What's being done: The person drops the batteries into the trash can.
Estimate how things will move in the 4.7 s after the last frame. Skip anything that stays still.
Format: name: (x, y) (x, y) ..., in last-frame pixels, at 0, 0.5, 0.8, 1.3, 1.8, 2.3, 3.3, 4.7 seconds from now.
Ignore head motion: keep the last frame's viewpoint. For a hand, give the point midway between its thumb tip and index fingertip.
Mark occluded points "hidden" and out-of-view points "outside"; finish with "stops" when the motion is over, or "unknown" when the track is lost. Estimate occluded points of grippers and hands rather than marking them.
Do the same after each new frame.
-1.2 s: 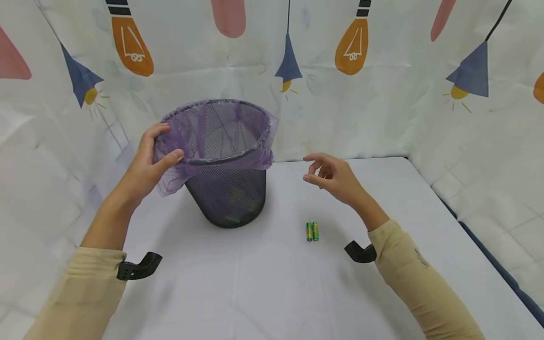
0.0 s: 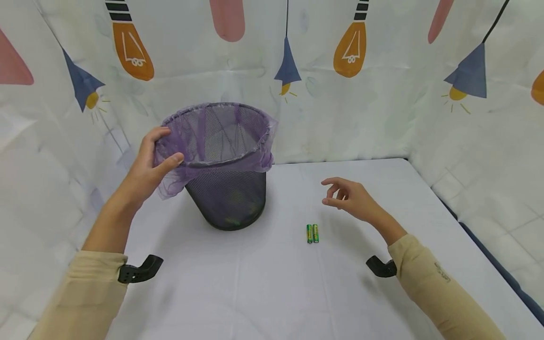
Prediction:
green and yellow battery: (315, 233) (315, 233) (315, 233) (315, 233) (315, 233) (315, 232) (317, 206) (299, 168)
right hand: (316, 195) (312, 211) (311, 220) (308, 231) (306, 239) (306, 236) (308, 210) (290, 171)

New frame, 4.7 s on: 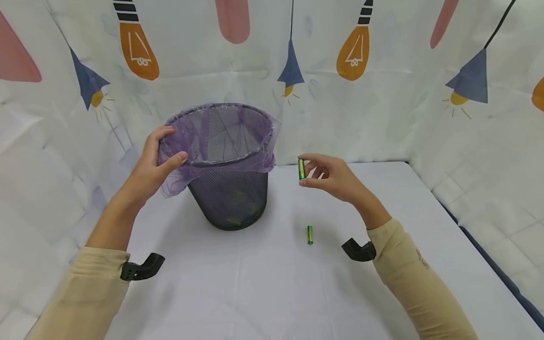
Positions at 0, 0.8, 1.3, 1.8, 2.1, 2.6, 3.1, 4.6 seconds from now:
green and yellow battery: (302, 169) (285, 146) (272, 135) (265, 132) (259, 139) hidden hidden hidden
right hand: (292, 171) (276, 148) (263, 137) (254, 135) (250, 136) (256, 139) (272, 147) (296, 186)

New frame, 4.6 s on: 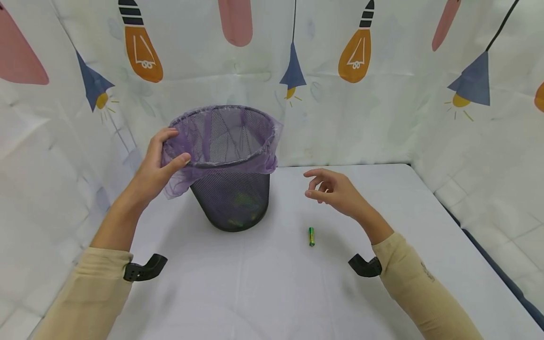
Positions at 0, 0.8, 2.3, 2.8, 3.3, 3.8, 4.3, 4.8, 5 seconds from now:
green and yellow battery: (311, 236) (311, 236) (312, 236) (311, 235) (311, 234) (312, 229) (312, 215) (310, 199) (308, 191)
right hand: (298, 187) (299, 210) (303, 240) (302, 240) (302, 240) (302, 233) (303, 220) (301, 203) (298, 195)

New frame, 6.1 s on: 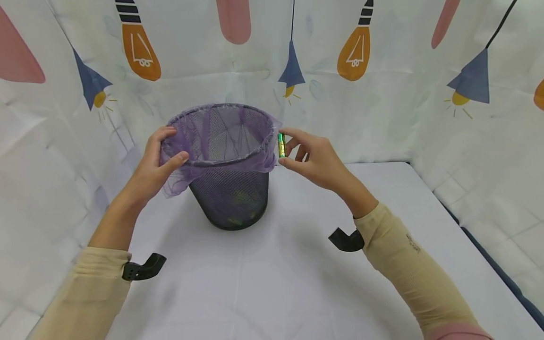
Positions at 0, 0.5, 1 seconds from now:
green and yellow battery: (281, 144) (263, 130) hidden
right hand: (271, 147) (253, 133) (248, 128)

